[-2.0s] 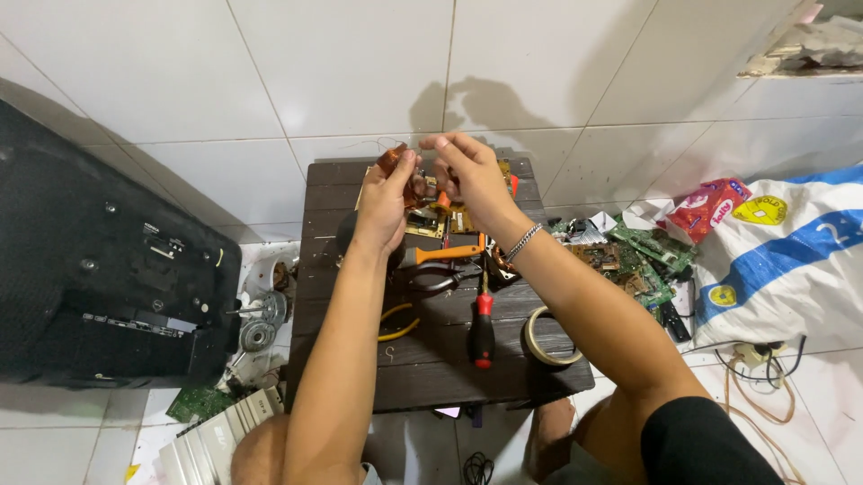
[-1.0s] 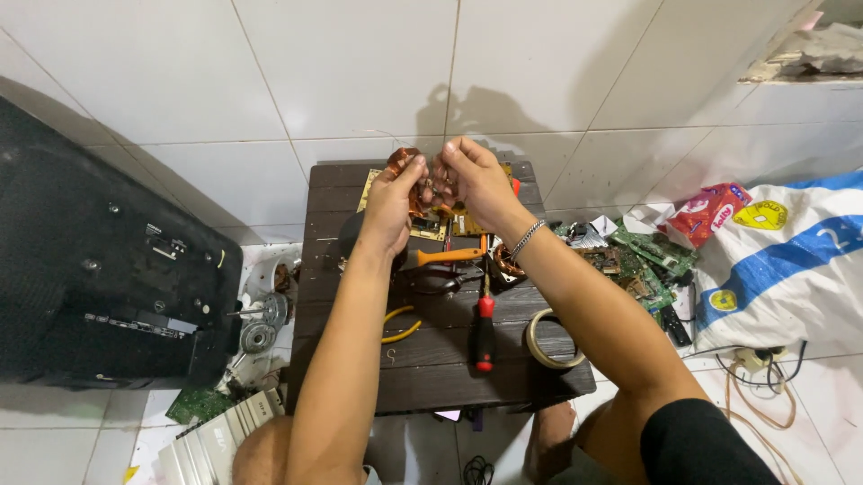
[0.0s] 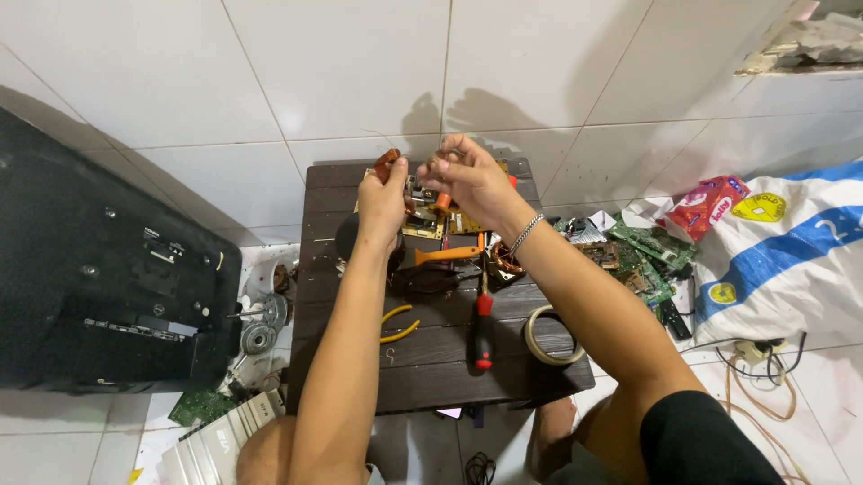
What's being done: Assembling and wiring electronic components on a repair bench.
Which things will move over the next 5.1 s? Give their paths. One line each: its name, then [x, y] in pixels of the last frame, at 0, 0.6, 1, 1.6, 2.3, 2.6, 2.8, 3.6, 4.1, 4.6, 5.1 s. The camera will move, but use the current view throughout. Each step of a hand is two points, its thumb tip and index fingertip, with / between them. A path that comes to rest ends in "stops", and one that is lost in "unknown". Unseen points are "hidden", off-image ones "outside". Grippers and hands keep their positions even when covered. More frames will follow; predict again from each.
bent copper wire coil: [387, 166] [422, 169] [459, 164] [467, 164] [426, 148] [422, 156] [427, 178] [378, 146] [324, 133] [346, 137] [362, 141]
left hand: [401, 160]/[406, 171] [438, 171]/[439, 184] [471, 172]/[470, 178] [480, 159]/[478, 171] [440, 149]/[439, 156] [429, 166]/[420, 171] [435, 190]/[423, 186] [405, 170]/[387, 147] [367, 151]/[330, 121] [387, 161]/[354, 121] [407, 162]/[368, 118]
right hand: [438, 159]/[444, 145] [479, 150]/[463, 165] [505, 176]/[505, 172] [512, 173]/[511, 159] [526, 162]/[514, 152] [489, 185]/[480, 160] [474, 192]/[470, 191] [500, 149]/[499, 155] [484, 163]/[475, 150] [487, 166]/[483, 156] [477, 171]/[480, 161]

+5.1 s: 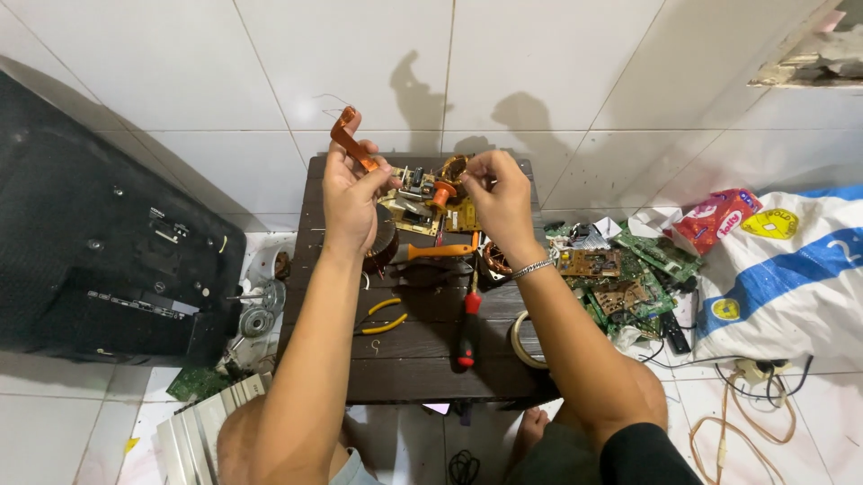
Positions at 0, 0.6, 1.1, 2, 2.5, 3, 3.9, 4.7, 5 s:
bent copper wire coil: [348, 141] [340, 147] [399, 167] [369, 155] [386, 161] [430, 198] [266, 168] [363, 168] [396, 197]
left hand: [391, 165]/[356, 119] [380, 167]/[357, 121] [438, 200]/[423, 155] [414, 175]/[395, 153] [434, 182]/[418, 161] [463, 212]/[452, 199] [275, 152]/[288, 162] [389, 159]/[402, 173] [389, 176]/[401, 176]
right hand: [465, 177]/[469, 167] [475, 169]/[468, 173] [476, 161]/[471, 165] [502, 167]/[488, 161] [461, 171]/[446, 175] [482, 163]/[481, 190] [639, 134]/[628, 126] [473, 166]/[463, 156] [492, 172]/[488, 151]

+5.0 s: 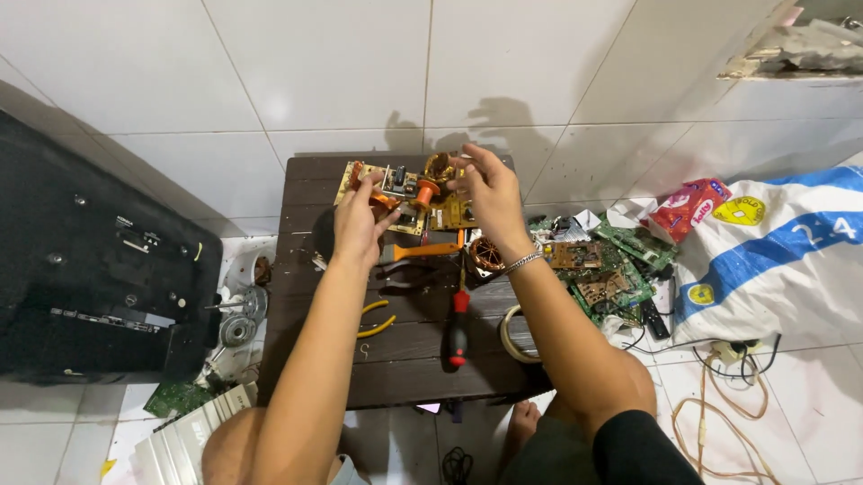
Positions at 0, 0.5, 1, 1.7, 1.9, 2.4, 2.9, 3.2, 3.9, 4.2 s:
bent copper wire coil: [376, 197] [396, 219] stops
left hand: [367, 175]/[379, 174] [426, 208]/[425, 164] [409, 186]/[413, 182] [386, 176]/[391, 178] [405, 181]/[407, 177] [406, 187]/[414, 188] [391, 182]/[397, 184] [403, 185]/[409, 188] [419, 193]/[413, 202] [404, 182]/[391, 192]
right hand: [471, 167]/[466, 146] [443, 178]/[434, 179] [453, 176]/[446, 176] [451, 184]/[458, 189] [454, 168]/[459, 126] [437, 186]/[431, 182] [428, 204]/[421, 199] [445, 187]/[438, 181] [441, 186]/[437, 186] [438, 191]/[438, 186]

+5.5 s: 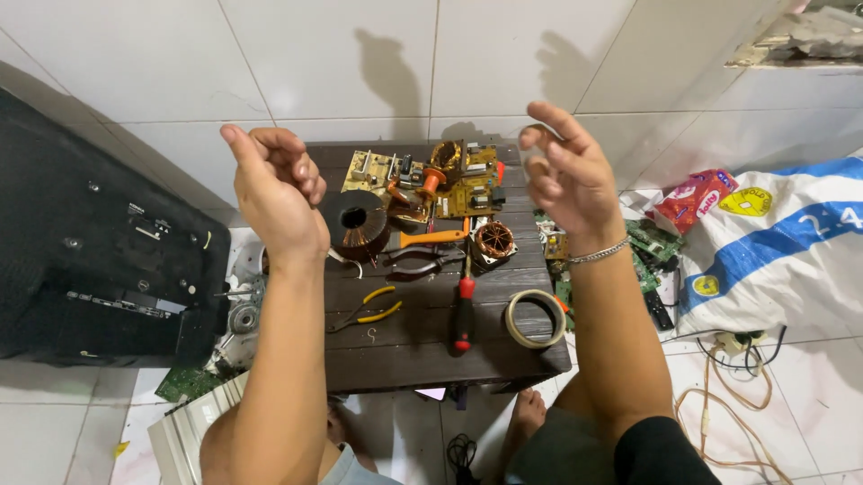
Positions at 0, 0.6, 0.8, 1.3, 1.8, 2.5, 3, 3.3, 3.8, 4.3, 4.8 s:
bent copper wire coil: [403, 203] [403, 203] [403, 203] [400, 207] [400, 199] [397, 193] [369, 162] [365, 159] [329, 172] [347, 165] [360, 160]
left hand: [221, 127]/[297, 146] [505, 238]/[517, 248] [562, 395]/[571, 336] [525, 336]/[488, 349] [402, 195]/[406, 211] [424, 190]/[406, 191] [348, 144]/[364, 162] [338, 140]/[360, 149] [313, 138]/[343, 146] [364, 135]/[360, 153] [383, 150]/[381, 156]
right hand: [553, 140]/[535, 102] [543, 137]/[545, 111] [488, 161]/[480, 139] [426, 218]/[435, 219] [416, 212]/[417, 207] [409, 198]/[404, 188] [396, 196]/[389, 174] [411, 196]/[404, 196] [430, 183]/[422, 184] [462, 154]/[454, 159] [487, 162]/[475, 147]

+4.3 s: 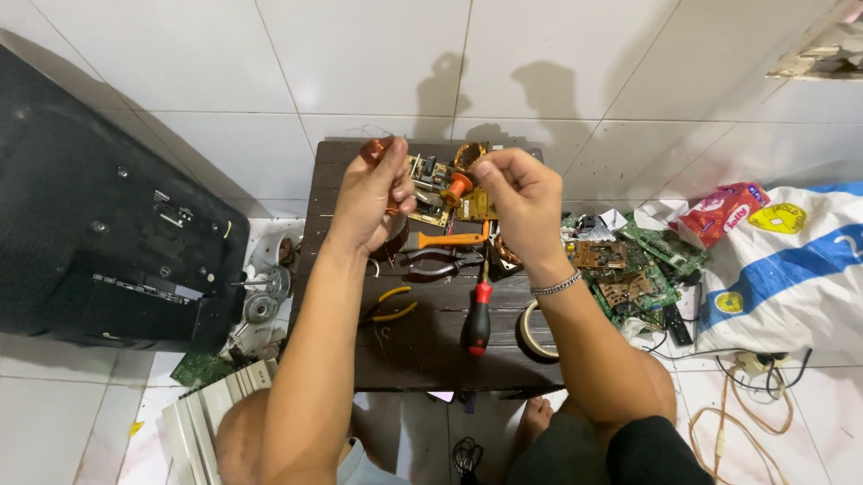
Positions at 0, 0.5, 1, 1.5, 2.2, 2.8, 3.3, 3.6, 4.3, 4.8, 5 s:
bent copper wire coil: [380, 164] [393, 160] [412, 177] [285, 143] [354, 147] [328, 148] [312, 145] [276, 143] [311, 162] [382, 170] [391, 164]
left hand: [395, 134]/[389, 152] [413, 150]/[411, 156] [431, 164]/[435, 173] [289, 111]/[313, 154] [381, 117]/[368, 141] [351, 120]/[339, 147] [328, 107]/[344, 139] [281, 108]/[315, 138] [310, 121]/[339, 152] [397, 130]/[396, 156] [415, 133]/[411, 154]
right hand: [493, 159]/[485, 163] [518, 168]/[507, 152] [495, 168]/[485, 186] [501, 192]/[514, 229] [443, 190]/[440, 182] [510, 164]/[502, 193] [491, 189]/[477, 167] [476, 217]/[452, 173] [489, 185]/[473, 168] [476, 163]/[458, 181] [507, 151]/[488, 171]

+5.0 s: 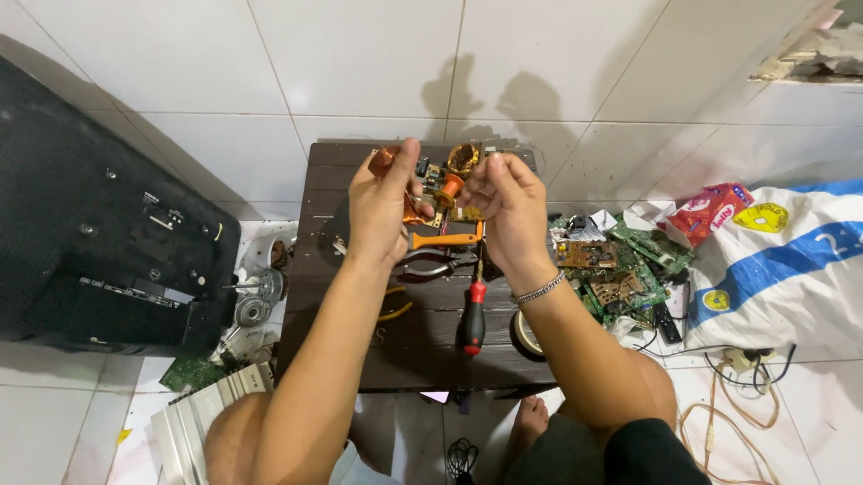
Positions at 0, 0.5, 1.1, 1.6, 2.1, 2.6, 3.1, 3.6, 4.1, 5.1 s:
bent copper wire coil: [387, 170] [378, 150] [406, 180] [246, 149] [323, 138] [388, 163] [349, 155] [207, 147] [196, 123] [318, 115]
left hand: [410, 139]/[405, 160] [393, 148]/[375, 152] [428, 162]/[425, 171] [241, 140]/[249, 152] [329, 127]/[333, 136] [425, 163]/[406, 153] [385, 153]/[368, 143] [220, 131]/[201, 121] [223, 129]/[190, 93] [326, 132]/[310, 93]
right hand: [500, 157]/[482, 176] [607, 125]/[582, 141] [529, 146]/[500, 181] [650, 128]/[626, 180] [483, 172]/[474, 213] [436, 205]/[423, 190] [432, 210]/[425, 208] [595, 136]/[591, 131] [666, 105]/[670, 104] [452, 153]/[472, 182]

